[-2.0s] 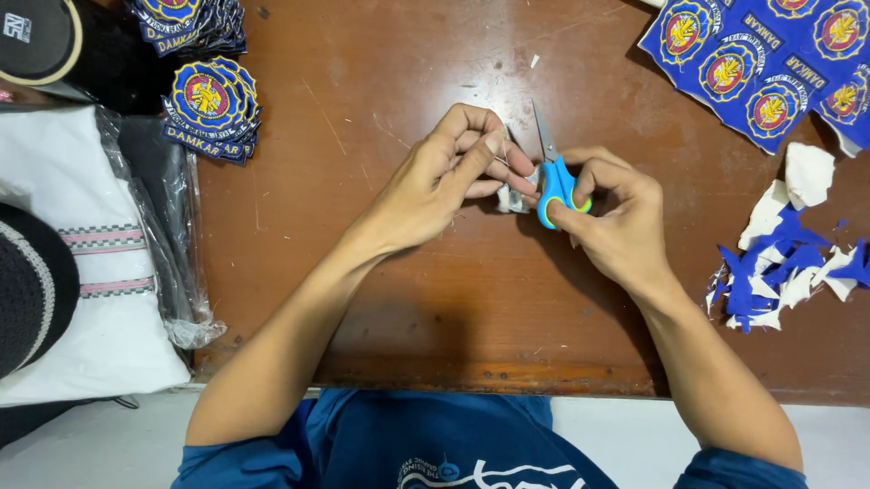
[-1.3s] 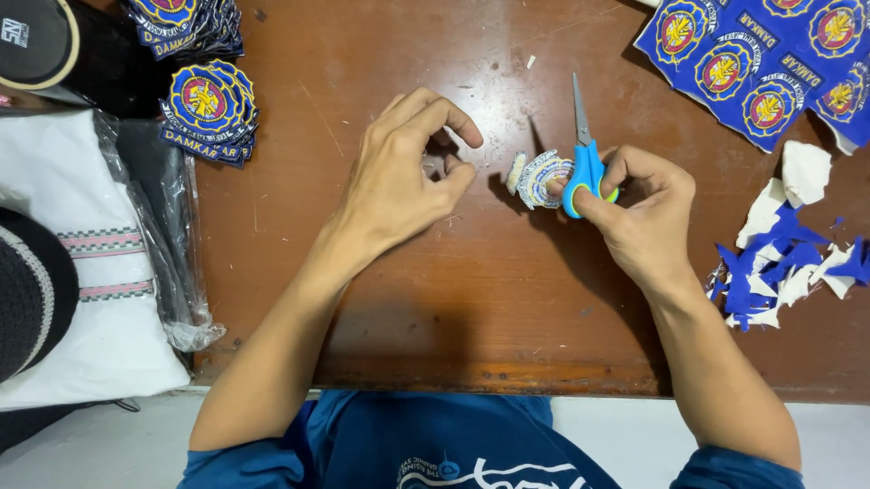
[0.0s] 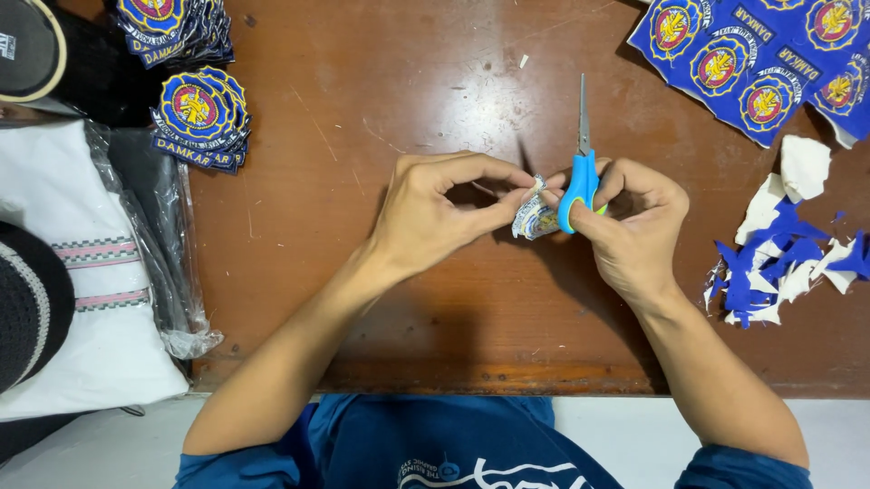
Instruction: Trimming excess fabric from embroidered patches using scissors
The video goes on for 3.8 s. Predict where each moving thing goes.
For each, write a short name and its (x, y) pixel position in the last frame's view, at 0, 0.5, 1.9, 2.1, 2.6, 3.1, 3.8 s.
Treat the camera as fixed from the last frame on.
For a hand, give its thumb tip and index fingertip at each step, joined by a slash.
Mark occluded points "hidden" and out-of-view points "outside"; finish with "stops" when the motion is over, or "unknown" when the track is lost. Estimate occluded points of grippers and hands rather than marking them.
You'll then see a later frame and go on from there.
blue-handled scissors: (585, 159) (582, 163) (540, 212) (537, 209) (538, 208) (578, 170) (583, 157)
cut-out embroidered patch with white backing: (534, 213) (537, 214) (482, 158) (483, 160) (476, 164) (505, 167) (535, 191)
left hand: (527, 195)/(532, 181) (527, 195)/(528, 195) (490, 145)/(486, 147) (492, 146)/(487, 149) (491, 150)/(489, 152) (507, 157)/(498, 158) (484, 163)/(483, 152)
right hand: (545, 196)/(588, 220) (558, 203)/(587, 219) (554, 259)/(557, 276) (550, 252)/(551, 275) (548, 248)/(554, 274) (543, 214)/(574, 236) (550, 199)/(594, 216)

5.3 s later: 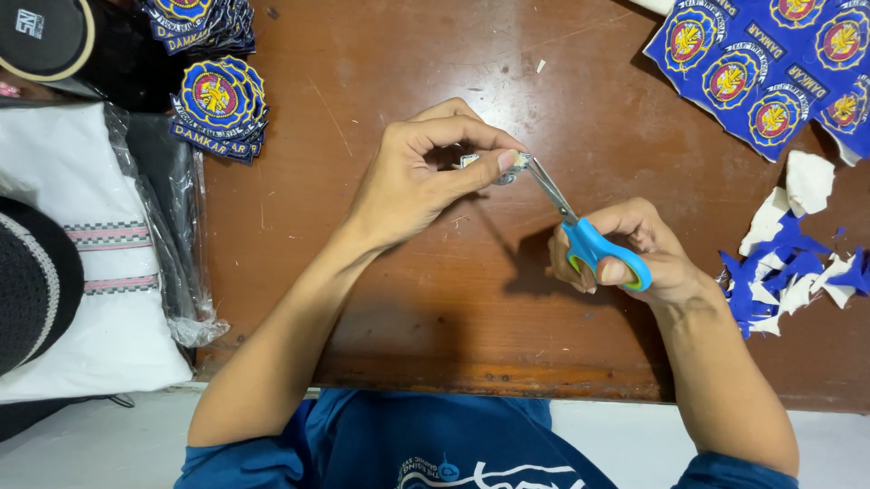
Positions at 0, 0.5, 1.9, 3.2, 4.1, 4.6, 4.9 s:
blue-handled scissors: (575, 224) (574, 225) (566, 231) (549, 225) (563, 217) (572, 180) (582, 172)
cut-out embroidered patch with white backing: (498, 168) (479, 169) (474, 188) (463, 189) (470, 179) (507, 208) (533, 206)
left hand: (515, 165)/(518, 151) (510, 169)/(513, 156) (501, 180)/(501, 171) (494, 161)/(490, 164) (496, 153)/(485, 159) (523, 174)/(526, 159) (528, 178)/(537, 152)
right hand: (601, 274)/(588, 286) (604, 272)/(595, 285) (601, 274)/(593, 287) (580, 272)/(556, 275) (579, 271)/(574, 265) (546, 231)/(585, 236) (550, 217)/(602, 232)

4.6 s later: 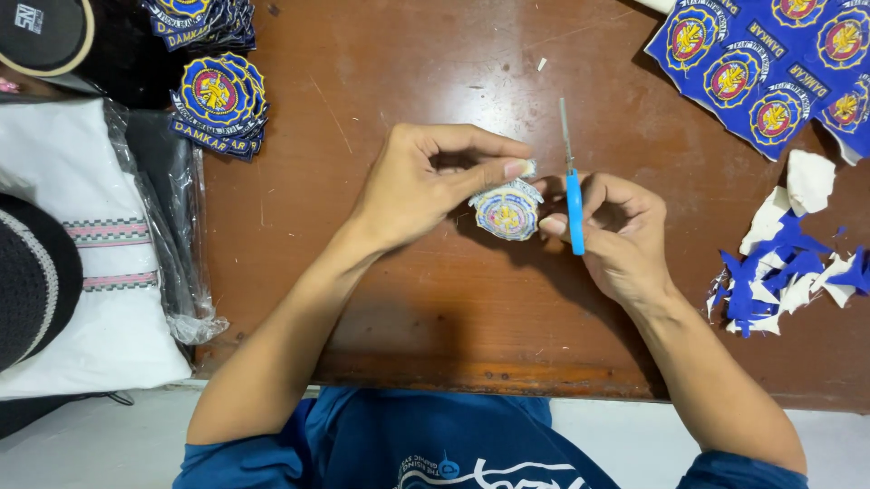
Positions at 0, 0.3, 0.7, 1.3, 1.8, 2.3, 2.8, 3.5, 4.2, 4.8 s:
blue-handled scissors: (572, 177) (582, 169) (590, 164) (603, 160) (605, 160) (598, 164) (594, 163) (601, 163) (597, 164) (593, 164)
cut-out embroidered patch with white backing: (507, 205) (534, 203) (538, 194) (531, 197) (535, 210) (532, 219) (533, 219) (535, 215) (532, 216) (537, 229)
left hand: (523, 170)/(527, 156) (528, 174)/(538, 149) (525, 190)/(531, 160) (525, 184)/(531, 159) (547, 199)/(546, 181) (545, 196)/(557, 176) (547, 198)/(547, 186) (537, 208)/(540, 187) (543, 197)/(554, 174) (533, 202)/(545, 194)
right hand: (546, 228)/(585, 233) (551, 214)/(602, 230) (555, 208)/(607, 227) (564, 201)/(612, 223) (564, 200)/(613, 222) (557, 202)/(607, 227) (558, 204)/(607, 226) (558, 200)/(602, 223) (556, 201)/(599, 224) (551, 201)/(591, 223)

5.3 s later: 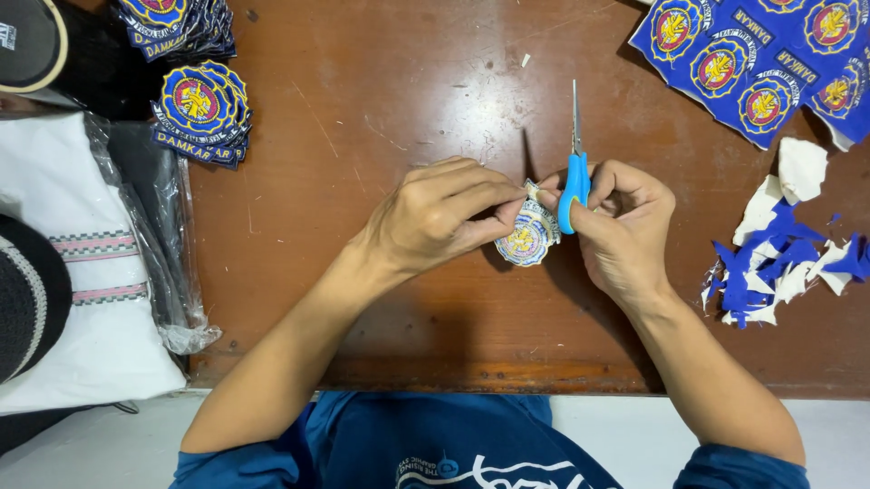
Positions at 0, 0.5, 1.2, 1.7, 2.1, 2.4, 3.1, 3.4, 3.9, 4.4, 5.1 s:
blue-handled scissors: (576, 159) (572, 161) (539, 213) (535, 209) (535, 209) (583, 165) (591, 154) (585, 158) (555, 212) (551, 214) (547, 208)
cut-out embroidered patch with white backing: (527, 228) (522, 226) (507, 168) (508, 169) (505, 170) (516, 189) (529, 196) (517, 190) (480, 192) (475, 194) (472, 199)
left hand: (521, 196)/(524, 199) (520, 197)/(521, 195) (491, 146)/(482, 150) (490, 148)/(486, 155) (488, 145)/(484, 152) (504, 165)/(496, 168) (504, 180)/(510, 158) (510, 173)/(515, 155) (483, 154)/(499, 148) (481, 162)/(494, 156) (475, 158)/(491, 154)
right hand: (537, 197)/(579, 218) (534, 199)/(577, 221) (544, 259)/(556, 272) (544, 249)/(551, 270) (537, 250)/(560, 270) (540, 205)/(573, 223) (540, 196)/(588, 226) (544, 199)/(578, 217) (572, 262)/(573, 272) (569, 261)/(567, 273) (577, 247)/(562, 268)

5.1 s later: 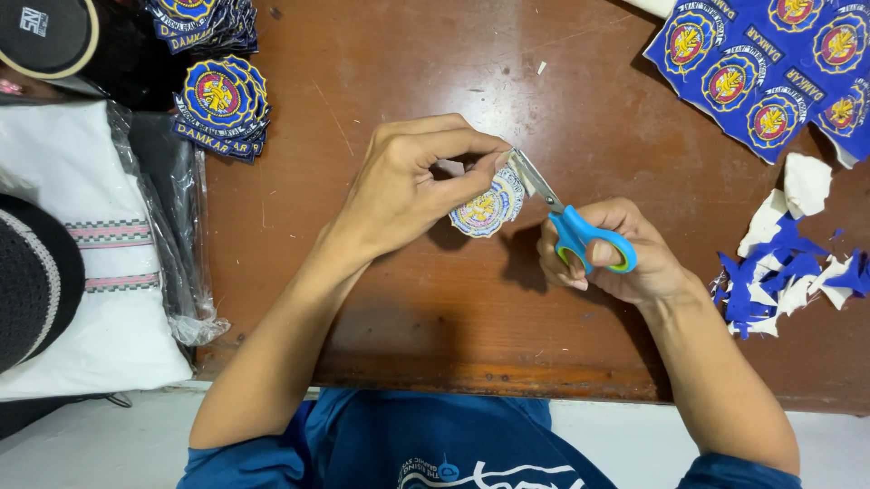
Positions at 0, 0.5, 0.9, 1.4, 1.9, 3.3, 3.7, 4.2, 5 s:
blue-handled scissors: (561, 212) (554, 199) (593, 174) (578, 172) (582, 170) (554, 215) (559, 210) (579, 197) (603, 162)
cut-out embroidered patch with white backing: (489, 200) (491, 202) (503, 207) (525, 232) (528, 228) (519, 181) (520, 180) (517, 177) (537, 204)
left hand: (494, 160)/(511, 156) (496, 158)/(510, 154) (507, 167)/(521, 161) (536, 181)/(549, 179) (532, 194)/(537, 171) (514, 161)/(506, 150) (513, 160)/(506, 155) (510, 155)/(503, 148) (512, 179)/(523, 154)
right hand: (591, 251)/(573, 272) (578, 234)/(548, 257) (558, 216)/(584, 222) (550, 213)/(588, 228) (551, 208)/(594, 230) (579, 240)/(573, 287) (581, 232)/(569, 280) (577, 235)/(579, 263) (558, 204)/(602, 232)

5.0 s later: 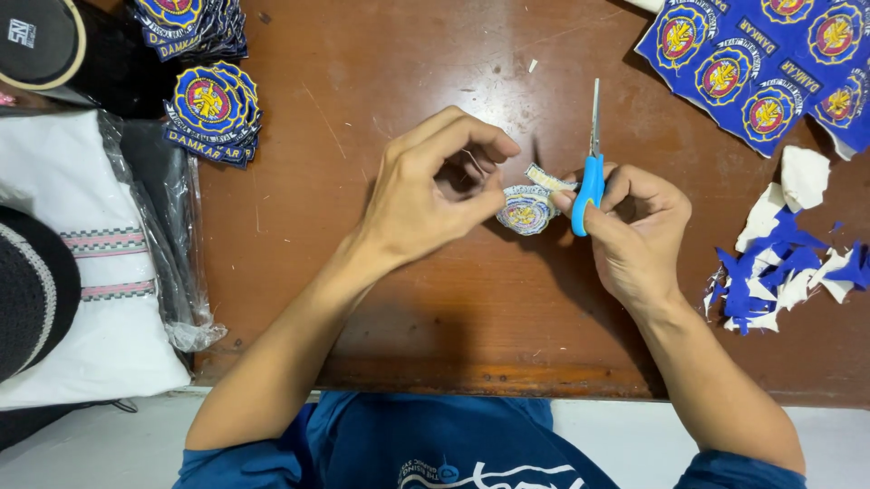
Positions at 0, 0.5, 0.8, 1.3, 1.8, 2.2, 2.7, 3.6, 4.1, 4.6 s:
cut-out embroidered patch with white backing: (529, 202) (528, 219) (531, 226) (532, 225) (533, 211) (538, 214) (536, 208) (540, 186) (532, 189) (531, 188)
left hand: (501, 178)/(510, 153) (524, 194)/(533, 186) (520, 199)/(534, 199) (528, 193)/(526, 187) (495, 175)/(509, 153) (513, 174)/(520, 173) (511, 215)/(523, 188) (518, 190)/(524, 157) outside outside

